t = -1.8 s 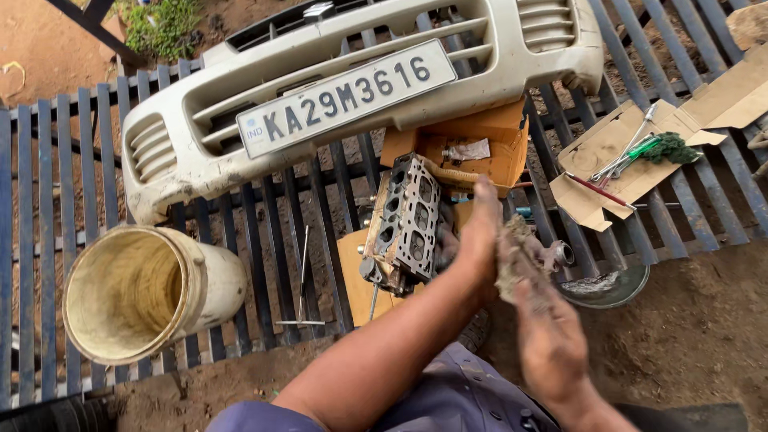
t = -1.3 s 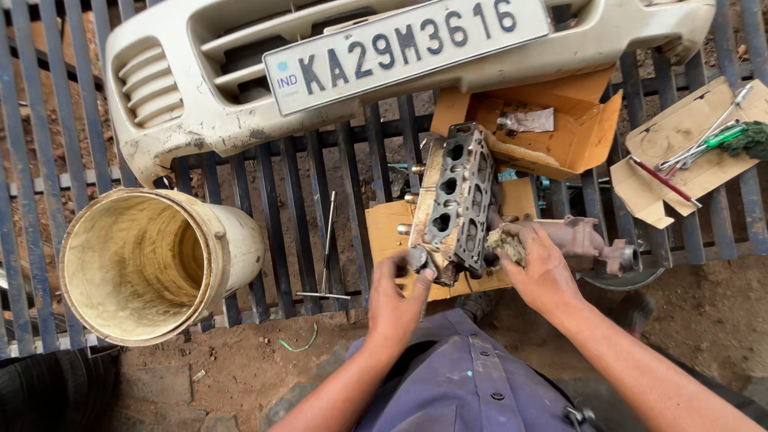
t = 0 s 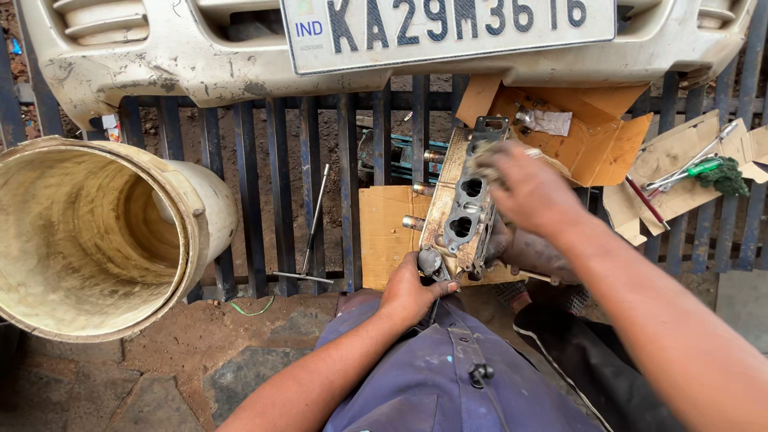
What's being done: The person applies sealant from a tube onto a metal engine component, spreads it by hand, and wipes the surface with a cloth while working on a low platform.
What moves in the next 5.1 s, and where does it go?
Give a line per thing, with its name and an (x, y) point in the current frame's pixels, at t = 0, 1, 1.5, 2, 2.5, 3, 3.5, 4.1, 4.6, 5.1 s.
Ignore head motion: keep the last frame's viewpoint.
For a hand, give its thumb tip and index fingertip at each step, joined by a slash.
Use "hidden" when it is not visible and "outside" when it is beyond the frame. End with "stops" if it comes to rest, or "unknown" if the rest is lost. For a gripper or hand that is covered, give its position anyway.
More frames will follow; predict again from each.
dirty grey-brown rag: (487, 161) (482, 135) (486, 126) (497, 116) (665, 270) (550, 269) (489, 208) (499, 271) (500, 252) (511, 237)
metal cylinder head with rusty manifold: (466, 204) (467, 202) (469, 196) (468, 195) (470, 196) (489, 195) stops
left hand: (453, 286)/(422, 259) (457, 289)/(424, 257) (456, 293)/(421, 263) (451, 292)/(417, 260) (433, 270)/(407, 238) (527, 236)/(515, 242) (499, 225)/(496, 197) (505, 209)/(498, 225) (477, 162)/(536, 159) (494, 210)/(515, 199)
right hand: (488, 185)/(480, 165) (483, 156)/(491, 157) (514, 143)/(504, 139) (510, 133)/(505, 127) (691, 257)/(665, 237) (555, 277)/(572, 254) (550, 166)/(491, 180) (509, 274)/(514, 232) (486, 305)/(486, 272) (494, 290)/(499, 251)

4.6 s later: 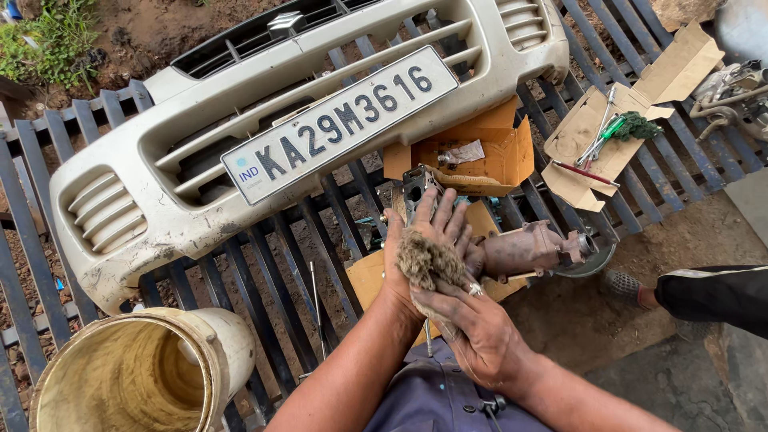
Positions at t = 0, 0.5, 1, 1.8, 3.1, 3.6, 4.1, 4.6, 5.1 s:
dirty grey-brown rag: (427, 262) (437, 248) hidden hidden hidden (364, 386) stops
white sealant tube: (463, 154) (463, 154) (462, 151) (461, 148) (418, 233) (419, 246) (442, 225) (426, 221) (424, 218)
left hand: (389, 208)/(438, 187) (419, 235)/(438, 221) (371, 377)/(372, 392) (439, 335)/(437, 342) (393, 244)/(399, 228) (397, 238)/(396, 233) (438, 221)/(434, 199) (424, 214)/(415, 201) (421, 214)/(422, 204)
right hand: (434, 305)/(416, 279) (445, 293)/(430, 262) (487, 181)/(497, 172) (456, 161)/(469, 148) (443, 227)/(442, 203) (433, 271)/(434, 247) (455, 228)/(451, 205) (440, 223)/(442, 208) (439, 222)/(438, 204)

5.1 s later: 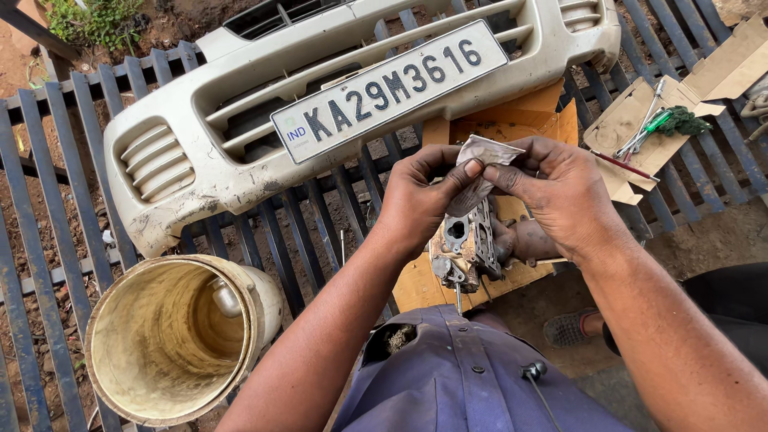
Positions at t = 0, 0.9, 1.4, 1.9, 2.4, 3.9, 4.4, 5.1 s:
white sealant tube: (480, 170) (467, 175) (470, 169) (465, 172) (446, 157) (519, 185) (495, 200) (496, 213)
small white tube cap: hidden hidden hidden hidden (486, 194) (554, 250) (525, 253) (529, 266)
left hand: (477, 167)/(477, 160) (468, 169)/(462, 160) (469, 159)/(461, 149) (466, 172)/(458, 163) (435, 156)/(434, 153) (525, 183)/(534, 183) (506, 193)/(506, 188) (498, 202)/(505, 205)
right hand: (494, 176)/(494, 159) (474, 181)/(475, 174) (478, 162)/(480, 148) (474, 170)/(478, 164) (489, 211)/(484, 208) (565, 252)/(535, 277) (517, 264)/(537, 275) (533, 266)/(529, 302)

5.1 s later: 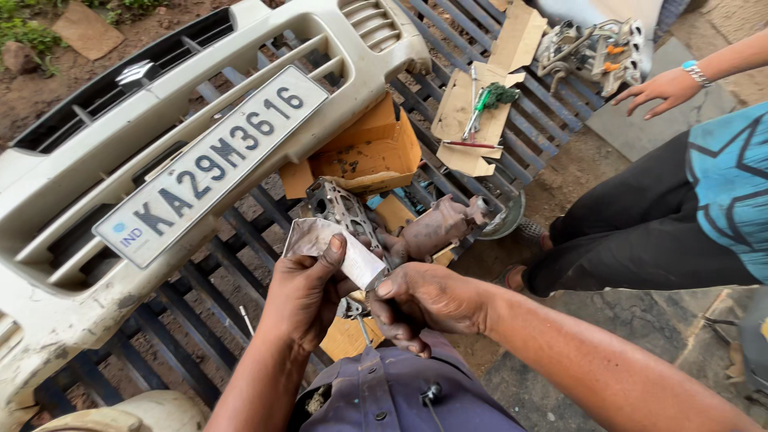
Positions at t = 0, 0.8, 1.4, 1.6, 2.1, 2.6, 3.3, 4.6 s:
white sealant tube: (340, 251) (344, 277) (357, 256) (360, 245) (359, 240) (366, 239) (370, 244) (210, 331)
small white tube cap: (384, 286) (392, 289) (396, 292) (407, 262) (406, 255) (415, 255) (465, 253) hidden
left hand: (337, 241)/(350, 238) (343, 264)/(342, 254) (355, 245)/(364, 238) (356, 234)/(361, 227) (355, 225)/(361, 221) (360, 224)/(364, 220) (365, 227)/(375, 227) (193, 329)/(230, 309)
right hand: (385, 286)/(398, 317) (387, 296)/(397, 289) (392, 303)/(411, 318) (397, 279)/(415, 272) (402, 281)/(406, 259) (417, 268)/(422, 250) (478, 263)/(471, 242) (411, 282)/(422, 275)

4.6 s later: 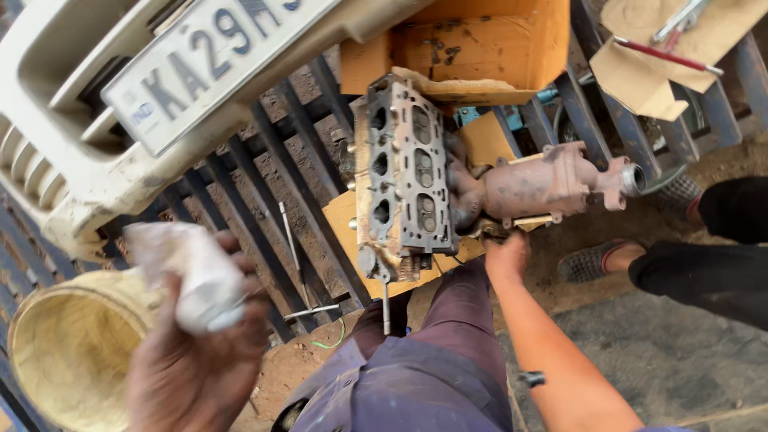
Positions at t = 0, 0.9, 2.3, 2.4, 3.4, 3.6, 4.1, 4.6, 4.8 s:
white sealant tube: (190, 274) (254, 228) (272, 219) (261, 230) (249, 245) (251, 245) stops
left hand: (162, 272)/(226, 243) (259, 245)/(270, 204) (268, 219)/(289, 205) (254, 231)/(278, 218) (240, 246)/(263, 232) (241, 246)/(266, 233) (245, 248)/(273, 235) stops
right hand: (483, 225)/(501, 219) (402, 324)/(341, 264) (473, 209)/(455, 183) (468, 195)/(451, 169) (454, 199)/(438, 162) (451, 197)/(440, 159) (452, 209)/(438, 163) (451, 213)/(445, 166) (436, 213)/(428, 179)

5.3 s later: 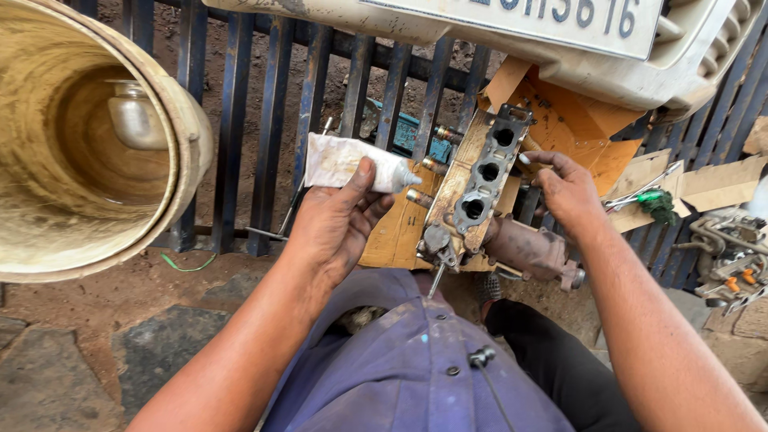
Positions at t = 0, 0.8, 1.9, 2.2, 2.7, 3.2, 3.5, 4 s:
white sealant tube: (359, 164) (347, 205) (348, 213) (348, 213) (353, 212) (356, 210) (356, 209) (367, 203)
left hand: (364, 164)/(373, 163) (352, 205)/(359, 198) (352, 212)/(359, 207) (352, 214)/(359, 207) (357, 212)/(363, 208) (360, 210)/(369, 207) (361, 210)/(371, 210) (370, 206)/(383, 217)
right hand: (539, 177)/(525, 158) (520, 126)/(508, 108) (533, 133)/(519, 106) (532, 132)/(514, 104) (534, 133)/(514, 103) (534, 118)/(515, 106) (538, 125)/(517, 107) (551, 129)/(536, 105)

